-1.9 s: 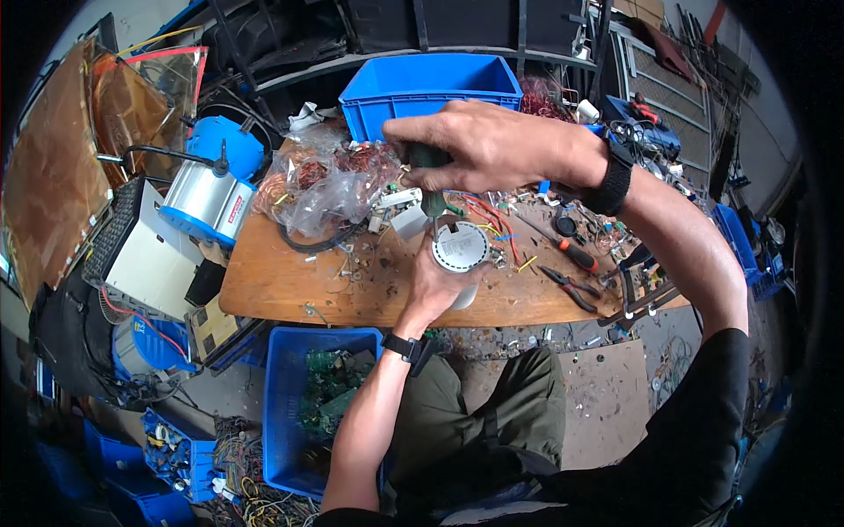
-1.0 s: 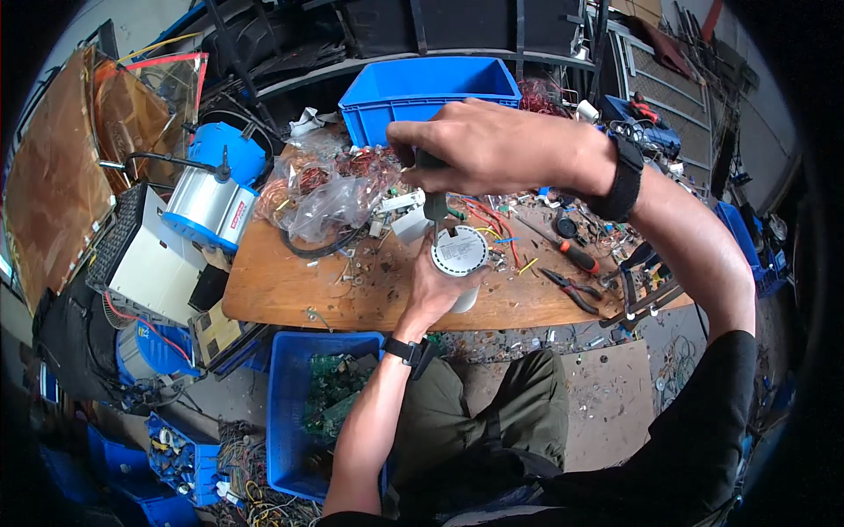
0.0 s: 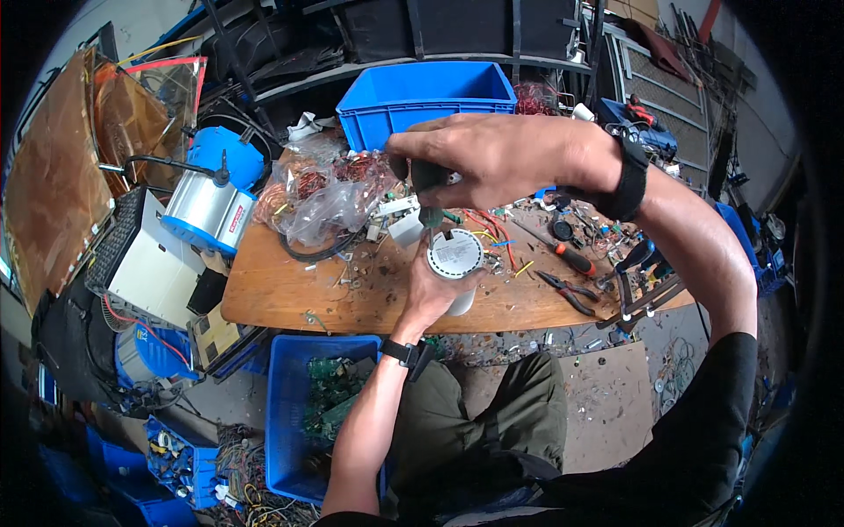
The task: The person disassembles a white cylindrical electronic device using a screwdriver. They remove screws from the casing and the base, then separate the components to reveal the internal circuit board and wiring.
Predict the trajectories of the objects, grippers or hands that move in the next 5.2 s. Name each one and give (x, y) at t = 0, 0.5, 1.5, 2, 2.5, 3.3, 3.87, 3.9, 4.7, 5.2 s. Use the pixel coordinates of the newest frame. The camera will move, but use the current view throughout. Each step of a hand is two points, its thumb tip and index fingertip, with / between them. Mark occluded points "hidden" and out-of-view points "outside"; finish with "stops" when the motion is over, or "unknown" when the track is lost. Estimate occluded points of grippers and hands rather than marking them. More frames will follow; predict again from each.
green-handled screwdriver: (430, 190) (432, 193) (435, 194) (425, 189) (436, 194) (439, 184) (438, 185) (438, 185) (442, 186) (490, 196)
right hand: (419, 204)/(404, 171) (421, 183)/(417, 144) (421, 178)/(446, 145) (418, 193)/(420, 156) (427, 179)/(418, 144) (431, 193)/(417, 145) (423, 193)/(406, 135) (421, 196)/(402, 136) (441, 190)/(412, 143) (485, 201)/(475, 163)

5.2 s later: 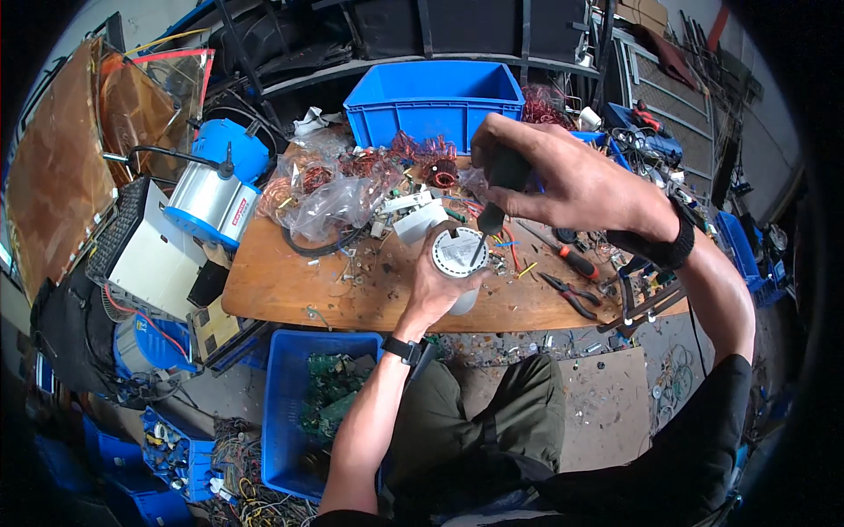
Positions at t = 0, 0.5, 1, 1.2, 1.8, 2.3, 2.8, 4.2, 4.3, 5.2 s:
green-handled screwdriver: (500, 195) (498, 209) (481, 215) (480, 222) (476, 219) (489, 214) (484, 219) (489, 214) stops
right hand: (495, 200)/(486, 161) (491, 216)/(495, 170) (475, 220)/(479, 168) (466, 222)/(478, 176) (471, 220)/(456, 169) (486, 219)/(468, 164) (487, 221)/(461, 166) (494, 219)/(467, 158) (492, 223)/(462, 160) (497, 224)/(471, 157)

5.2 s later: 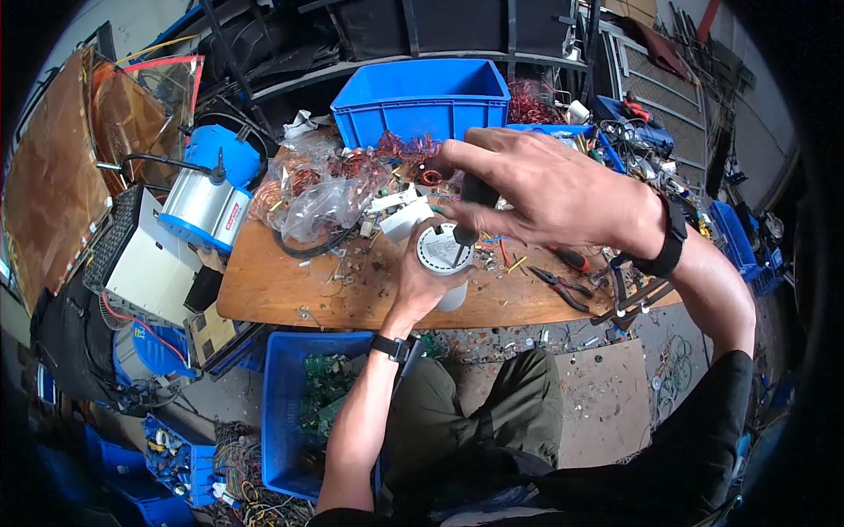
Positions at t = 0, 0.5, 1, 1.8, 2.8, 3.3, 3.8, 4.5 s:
green-handled screwdriver: (473, 211) (476, 211) (468, 210) (472, 213) (479, 209) (480, 202) (477, 209) (522, 176)
right hand: (475, 218)/(447, 153) (470, 222)/(445, 156) (478, 222)/(445, 159) (480, 229)/(439, 159) (474, 221)/(455, 165) (477, 224)/(454, 157) (479, 222)/(447, 158) (537, 180)/(540, 145)

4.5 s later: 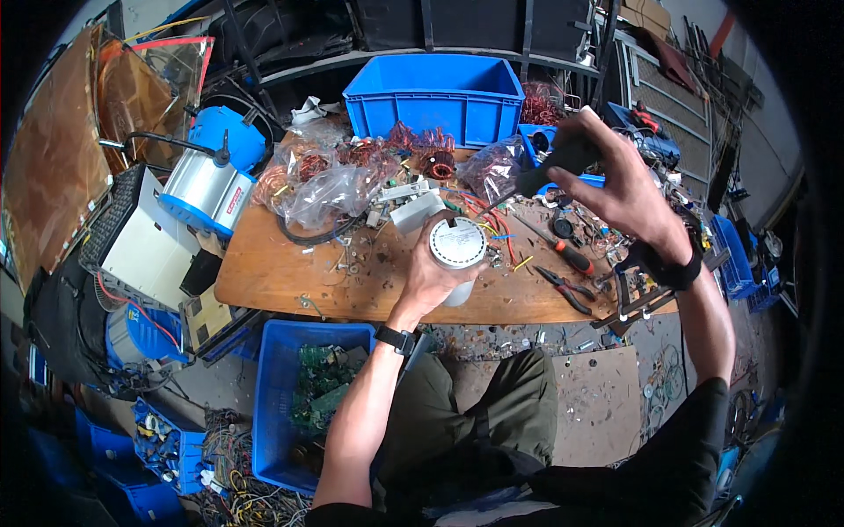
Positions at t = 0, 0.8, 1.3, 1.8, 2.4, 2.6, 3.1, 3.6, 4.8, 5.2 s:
white cylindrical track light: (458, 256) (456, 255) (461, 302) (459, 325) (552, 292) (564, 291) (571, 304) (580, 312) (583, 330) (580, 330)
green-handled screwdriver: (546, 173) (548, 253) (560, 261) stops
left hand: (489, 269)/(462, 215) (485, 272)/(455, 219) (480, 324)/(452, 276) (477, 354)/(440, 318) (473, 316)/(500, 304) (488, 326)/(508, 314) (519, 351)/(509, 320) (559, 371)/(536, 323) (536, 320)/(537, 322) (528, 337)/(525, 344)
right hand: (560, 178)/(565, 144) (551, 270)/(560, 247) (479, 335)/(488, 263) (487, 313)/(457, 319) (547, 300)/(560, 260) (577, 275)/(566, 261) (606, 274)/(575, 268) (615, 287)/(578, 277) (607, 313)/(564, 299) (599, 310)/(561, 296)

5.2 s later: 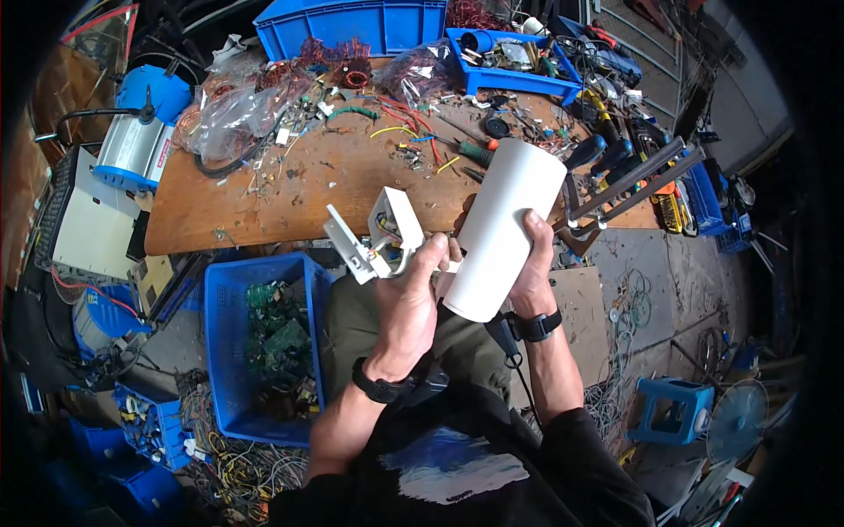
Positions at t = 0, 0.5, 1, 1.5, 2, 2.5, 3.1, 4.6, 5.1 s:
white cylindrical track light: (505, 231) (500, 232) (511, 231) (513, 234) (478, 211) (492, 195) (468, 202) (464, 286) (451, 310)
left hand: (431, 239)/(431, 249) (416, 255)/(414, 250) (406, 278)/(406, 258) (386, 292)/(391, 275) (357, 254)/(390, 248) (440, 255)/(448, 246) (411, 277)/(425, 274) (416, 336)/(412, 304) (385, 344)/(376, 309)
right hand: (530, 207)/(484, 195) (538, 214)/(487, 188) (547, 224)/(506, 190) (539, 228)/(503, 184) (501, 166)/(483, 162) (514, 154)/(491, 159) (490, 159)/(474, 160) (437, 344)/(487, 239) (506, 321)/(499, 260)

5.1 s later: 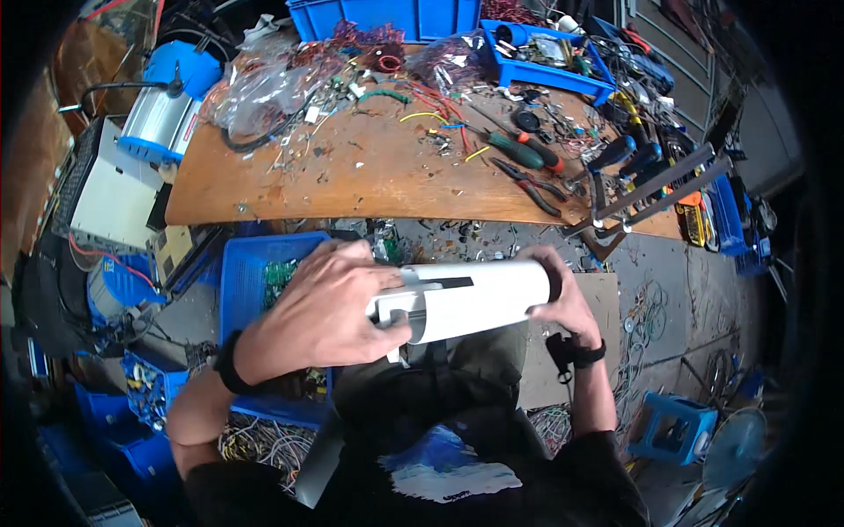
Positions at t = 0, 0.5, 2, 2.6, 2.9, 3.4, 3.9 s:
white cylindrical track light: (468, 299) (479, 310) (577, 330) (561, 352) (555, 357) (549, 364) (577, 371)
small metal piece: hidden hidden (410, 342) (405, 352) (407, 314) hidden hidden
left hand: (398, 327)/(392, 291) (418, 337)/(418, 297) (445, 303)/(460, 284) (402, 366)/(403, 354) (395, 332)/(401, 312) (497, 380)/(538, 330) (531, 383)/(569, 337)
right hand: (523, 316)/(520, 253) (485, 355)/(477, 270) (554, 365)/(585, 308) (545, 385)/(576, 334) (542, 390)/(571, 336) (540, 400)/(549, 331) (561, 405)/(570, 334)

